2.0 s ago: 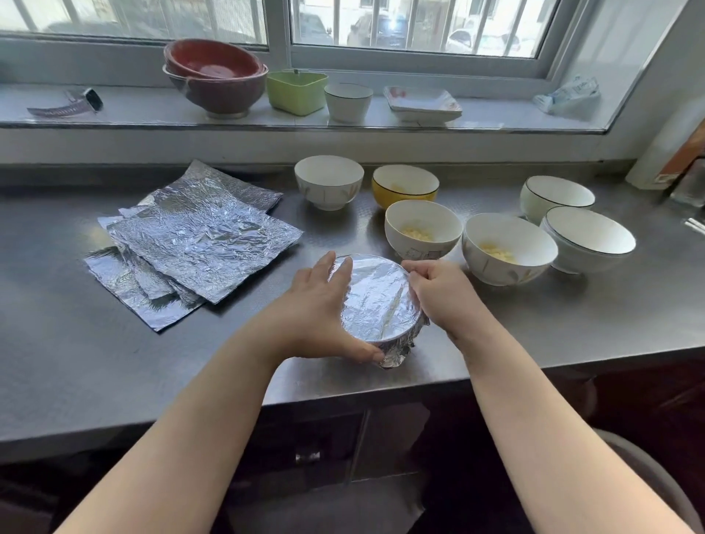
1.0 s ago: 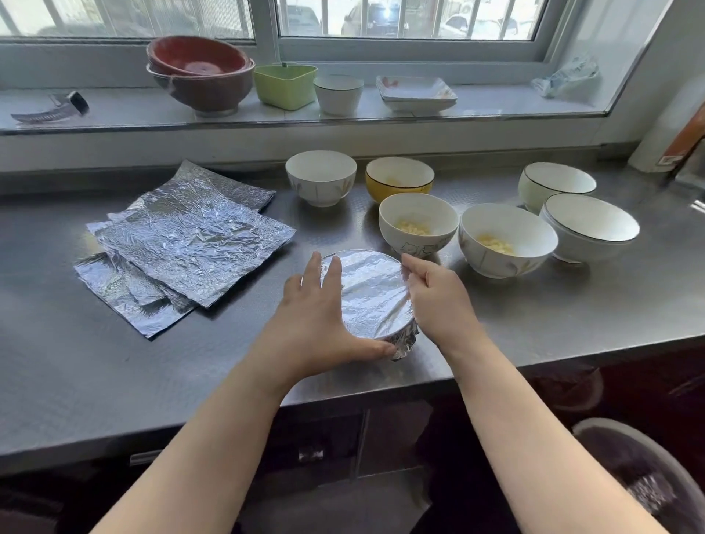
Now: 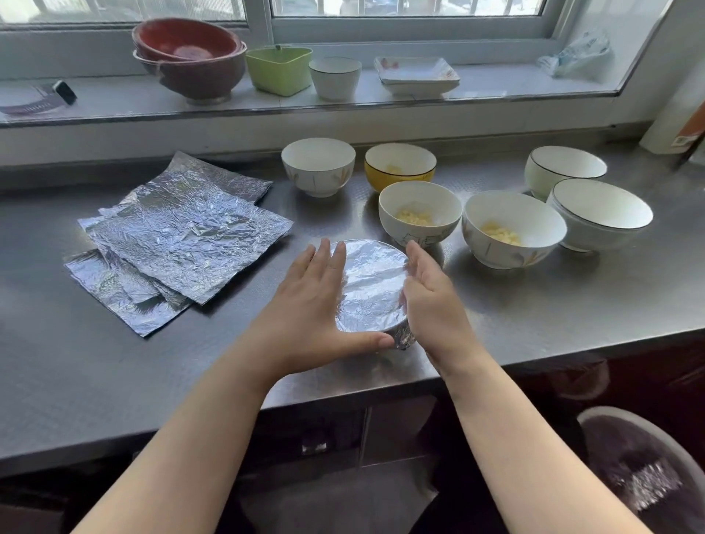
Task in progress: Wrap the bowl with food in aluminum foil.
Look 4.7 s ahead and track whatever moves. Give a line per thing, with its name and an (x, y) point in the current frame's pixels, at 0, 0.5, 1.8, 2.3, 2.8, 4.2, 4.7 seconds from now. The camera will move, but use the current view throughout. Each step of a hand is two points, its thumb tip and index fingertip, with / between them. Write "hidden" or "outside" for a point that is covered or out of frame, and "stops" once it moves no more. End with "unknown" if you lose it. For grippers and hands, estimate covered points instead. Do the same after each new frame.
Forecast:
left hand: (393, 342)/(342, 235) (404, 335)/(336, 234) (406, 317)/(320, 236) (385, 341)/(329, 236) (379, 335)/(326, 233) (370, 348)/(336, 226) (354, 244)/(343, 230)
right hand: (411, 281)/(410, 242) (414, 247)/(390, 248) (420, 236)/(393, 241) (402, 259)/(393, 247) (401, 262)/(380, 251) (404, 264)/(374, 266) (357, 299)/(387, 233)

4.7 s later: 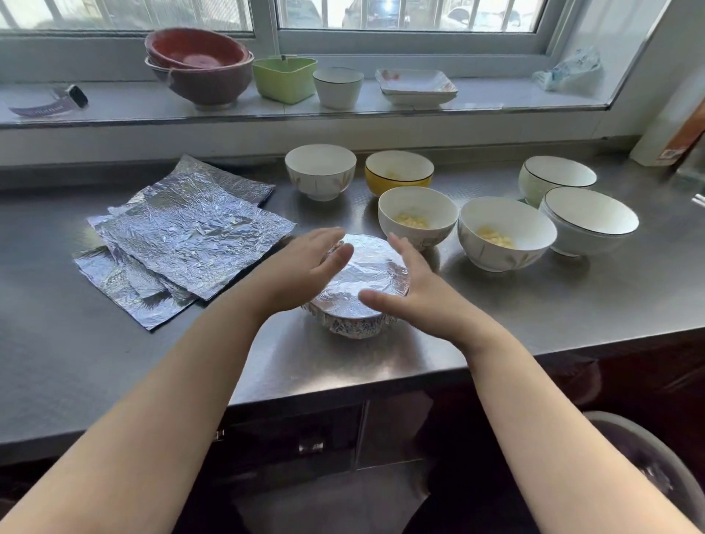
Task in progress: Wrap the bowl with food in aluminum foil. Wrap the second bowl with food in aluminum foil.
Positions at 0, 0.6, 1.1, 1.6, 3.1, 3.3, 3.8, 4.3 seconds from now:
foil-covered bowl: (358, 286) (355, 281) (352, 280) (338, 269) (361, 238) (382, 225) (411, 212) (409, 210)
white patterned bowl with yellow food: (416, 216) (416, 216) (416, 216) (416, 216) (452, 165) (472, 165) (481, 163) (334, 236)
left hand: (355, 242)/(344, 231) (356, 330)/(306, 228) (359, 334)/(308, 237) (342, 322)/(276, 233) (386, 273)/(304, 205) (402, 257)/(328, 191) (426, 248)/(365, 176) (335, 290)/(285, 228)
right hand: (356, 295)/(386, 234) (357, 328)/(390, 233) (358, 333)/(394, 233) (359, 289)/(394, 215) (457, 175)/(460, 176) (476, 179)/(476, 180) (488, 181)/(491, 185) (367, 251)/(354, 248)

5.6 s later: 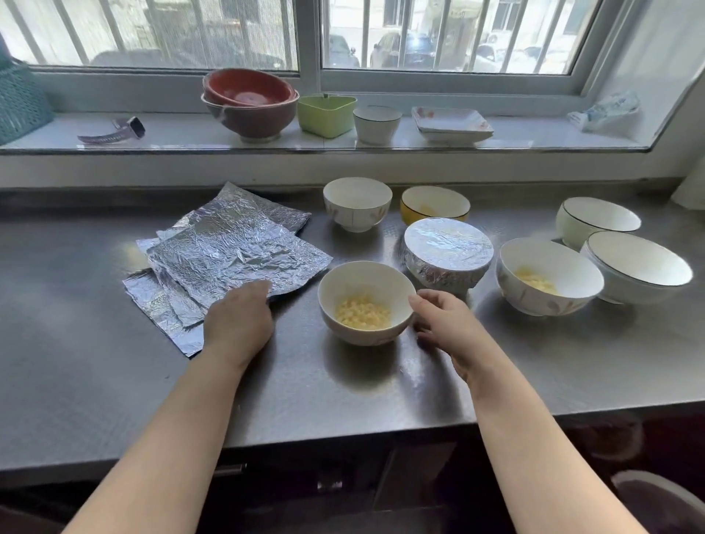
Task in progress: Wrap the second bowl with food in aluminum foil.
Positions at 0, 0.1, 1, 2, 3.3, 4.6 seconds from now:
white patterned bowl with yellow food: (366, 302) (366, 302) hidden hidden hidden (346, 323)
aluminum foil sheet: (237, 253) (238, 249) (370, 286) (372, 299) (346, 327) (346, 319)
left hand: (258, 301)/(267, 280) (254, 292)/(269, 279) (368, 299)/(366, 277) (379, 294)/(379, 256) (361, 355)/(344, 270) (355, 369)/(313, 261)
right hand: (405, 293)/(407, 294) (406, 292)/(412, 291) (441, 305)/(442, 279) (361, 293)/(373, 254) (343, 365)/(346, 270) (351, 367)/(381, 256)

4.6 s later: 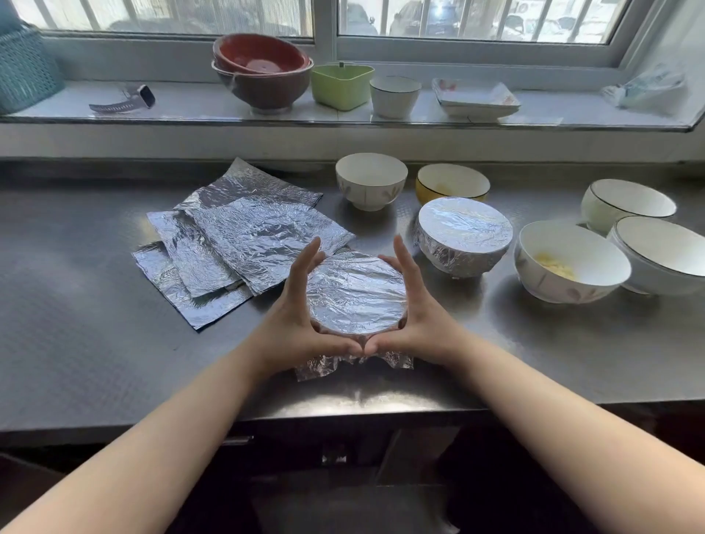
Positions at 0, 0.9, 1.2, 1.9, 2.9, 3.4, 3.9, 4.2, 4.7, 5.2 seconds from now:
left hand: (363, 349)/(322, 238) (341, 361)/(302, 245) (327, 286)/(315, 228) (404, 322)/(376, 261) (397, 328)/(360, 256) (398, 330)/(362, 260) (396, 329)/(360, 258) (396, 330)/(360, 256) stops
right hand: (359, 347)/(394, 234) (377, 362)/(405, 250) (435, 313)/(438, 256) (363, 246)/(354, 240) (365, 250)/(377, 267) (369, 254)/(365, 277) (380, 241)/(381, 257) (374, 250)/(369, 258) (382, 262)/(364, 280) (403, 247)/(400, 274)

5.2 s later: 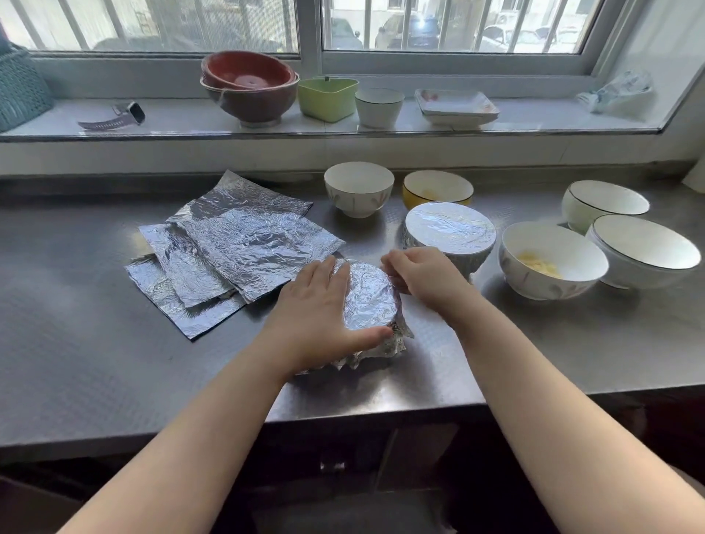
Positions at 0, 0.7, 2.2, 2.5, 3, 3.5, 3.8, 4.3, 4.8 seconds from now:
left hand: (386, 331)/(345, 258) (386, 330)/(346, 258) (387, 329)/(346, 257) (386, 329)/(343, 256) (384, 331)/(341, 256) (383, 329)/(340, 254) (382, 328)/(339, 255) (393, 328)/(339, 255) (404, 316)/(335, 253)
right hand: (390, 251)/(389, 277) (382, 271)/(380, 298) (396, 280)/(388, 288) (389, 281)/(389, 310) (381, 298)/(375, 312) (381, 267)/(368, 254) (377, 266)/(367, 287) (424, 284)/(418, 294) (396, 280)/(399, 254)

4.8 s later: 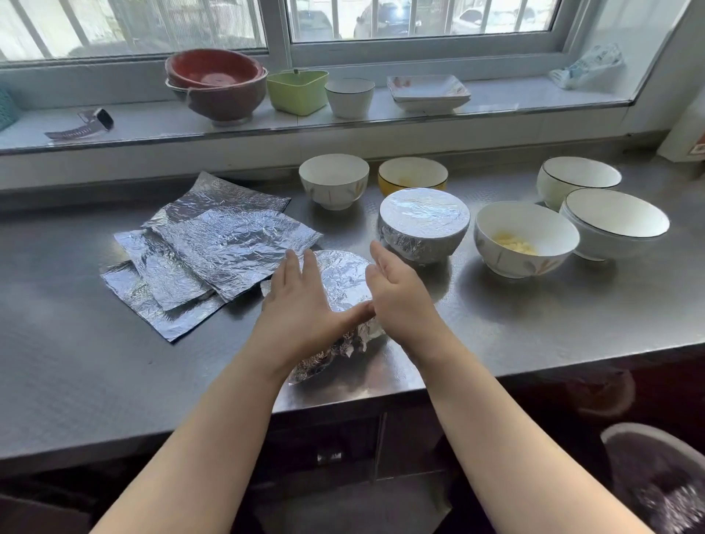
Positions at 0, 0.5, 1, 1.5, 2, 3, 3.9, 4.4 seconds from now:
left hand: (377, 302)/(308, 245) (374, 305)/(312, 244) (379, 308)/(314, 245) (379, 312)/(315, 247) (378, 310)/(315, 247) (378, 328)/(316, 245) (367, 330)/(335, 243) (369, 329)/(333, 248)
right hand: (369, 267)/(372, 242) (350, 263)/(353, 264) (361, 248)/(345, 270) (393, 241)/(371, 273) (379, 264)/(373, 269) (373, 288)/(350, 277) (368, 272)/(348, 265) (395, 246)/(383, 256)

